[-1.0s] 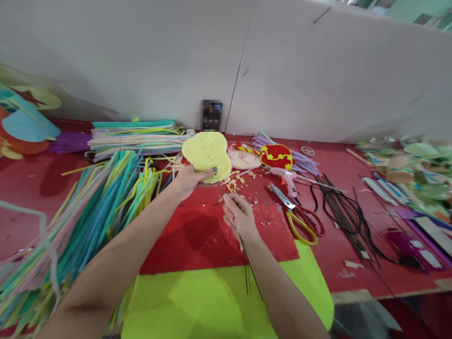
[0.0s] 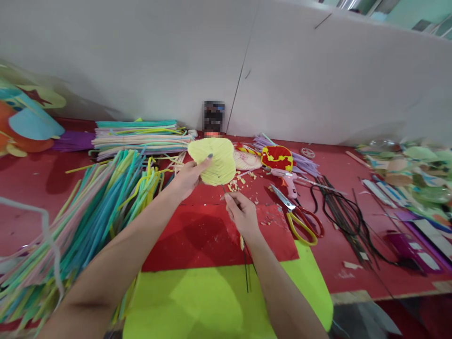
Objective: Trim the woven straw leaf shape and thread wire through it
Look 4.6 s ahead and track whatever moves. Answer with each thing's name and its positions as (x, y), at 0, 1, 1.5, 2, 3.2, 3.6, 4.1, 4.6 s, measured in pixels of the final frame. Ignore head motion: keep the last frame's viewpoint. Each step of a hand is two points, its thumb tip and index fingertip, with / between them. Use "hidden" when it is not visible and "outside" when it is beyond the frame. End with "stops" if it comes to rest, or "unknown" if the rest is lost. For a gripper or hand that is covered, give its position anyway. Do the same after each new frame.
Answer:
thin dark wire: (239, 213) (236, 215) (238, 215) (237, 213) (240, 226) (237, 217) (237, 216) (240, 225)
left hand: (214, 161)/(218, 161) (217, 164)/(216, 160) (219, 166)/(218, 160) (218, 168)/(216, 161) (217, 170)/(216, 161) (218, 171)/(215, 163) stops

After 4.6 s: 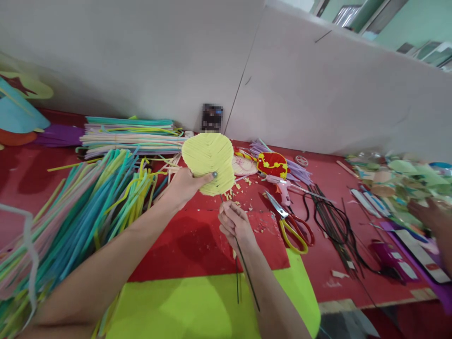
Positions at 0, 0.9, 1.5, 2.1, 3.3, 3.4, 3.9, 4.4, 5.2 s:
thin dark wire: (234, 235) (238, 236) (236, 226) (234, 229) (233, 223) stops

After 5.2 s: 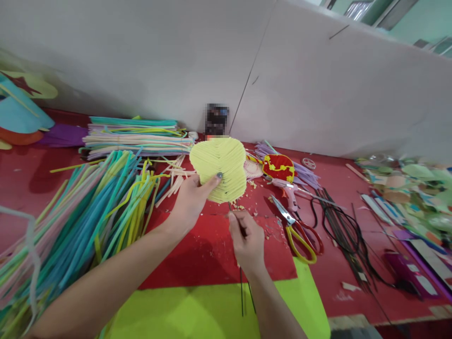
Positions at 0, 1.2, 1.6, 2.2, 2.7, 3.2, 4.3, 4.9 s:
thin dark wire: (241, 234) (239, 243) (237, 236) (236, 239) (240, 244) (243, 230) (238, 235) (242, 244)

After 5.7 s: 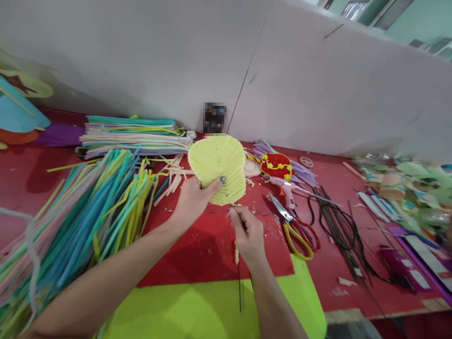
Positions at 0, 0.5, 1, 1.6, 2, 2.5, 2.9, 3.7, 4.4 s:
thin dark wire: (244, 229) (243, 248) (239, 229) (241, 246) (243, 225) (242, 223) (244, 224) (247, 227) (242, 240)
left hand: (225, 179)/(223, 172) (225, 179)/(223, 172) (225, 182)/(221, 176) (222, 178)/(223, 174) (222, 178)/(219, 171) (225, 181)/(218, 171) (220, 175)/(217, 165) (224, 181)/(224, 172) (224, 180)/(223, 170)
right hand: (233, 213)/(229, 220) (233, 212)/(231, 222) (234, 217)/(228, 216) (231, 211)/(228, 219) (234, 211)/(229, 214) (239, 214)/(232, 215) (238, 214)/(235, 213) (238, 214)/(234, 222) (237, 214)/(235, 228)

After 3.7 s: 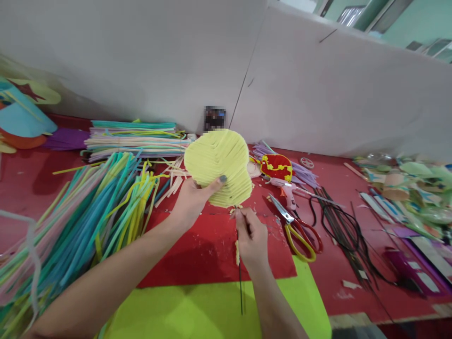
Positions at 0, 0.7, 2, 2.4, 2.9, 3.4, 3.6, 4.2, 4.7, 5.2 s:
yellow woven leaf shape with cream back: (220, 167) (222, 171) (217, 174) (215, 175) (214, 176) (216, 173) (210, 167) (200, 164) (203, 163) (208, 164)
thin dark wire: (246, 226) (241, 239) (236, 244) (236, 236) (236, 238) (236, 239) (232, 231) (223, 236) (224, 246) (220, 253)
left hand: (223, 180)/(223, 172) (223, 179)/(222, 171) (217, 175)/(214, 169) (217, 177)/(213, 171) (217, 179)/(212, 171) (215, 174)/(213, 166) (206, 164)/(206, 161) (197, 163)/(196, 158) (203, 168)/(202, 161) (205, 168)/(205, 160)
right hand: (237, 213)/(233, 221) (236, 213)/(235, 227) (232, 214)/(232, 229) (232, 214)/(230, 228) (232, 215)/(230, 229) (230, 213)/(228, 225) (227, 215)/(223, 221) (218, 223)/(212, 230) (217, 223)/(213, 235) (218, 225)/(217, 236)

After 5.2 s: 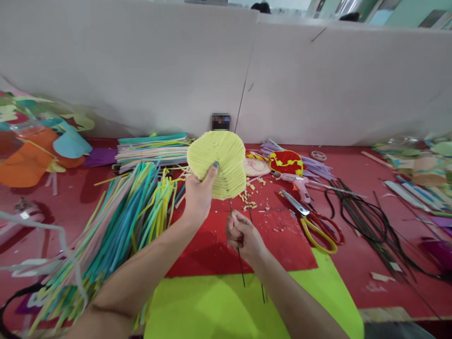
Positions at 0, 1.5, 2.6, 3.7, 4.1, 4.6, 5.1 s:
yellow woven leaf shape with cream back: (218, 163) (233, 191) (225, 212) (223, 214) (223, 212) (224, 214) (246, 216)
thin dark wire: (237, 240) (268, 314) (262, 297) (259, 316) (256, 306) (248, 293) (270, 300)
left hand: (217, 165)/(216, 160) (234, 198)/(229, 187) (223, 212)/(221, 208) stops
right hand: (232, 216)/(232, 226) (256, 269)/(245, 275) (248, 266)/(249, 276) (240, 271)/(241, 283) (242, 270)/(241, 277) (240, 271)/(236, 276) (259, 279)/(249, 276)

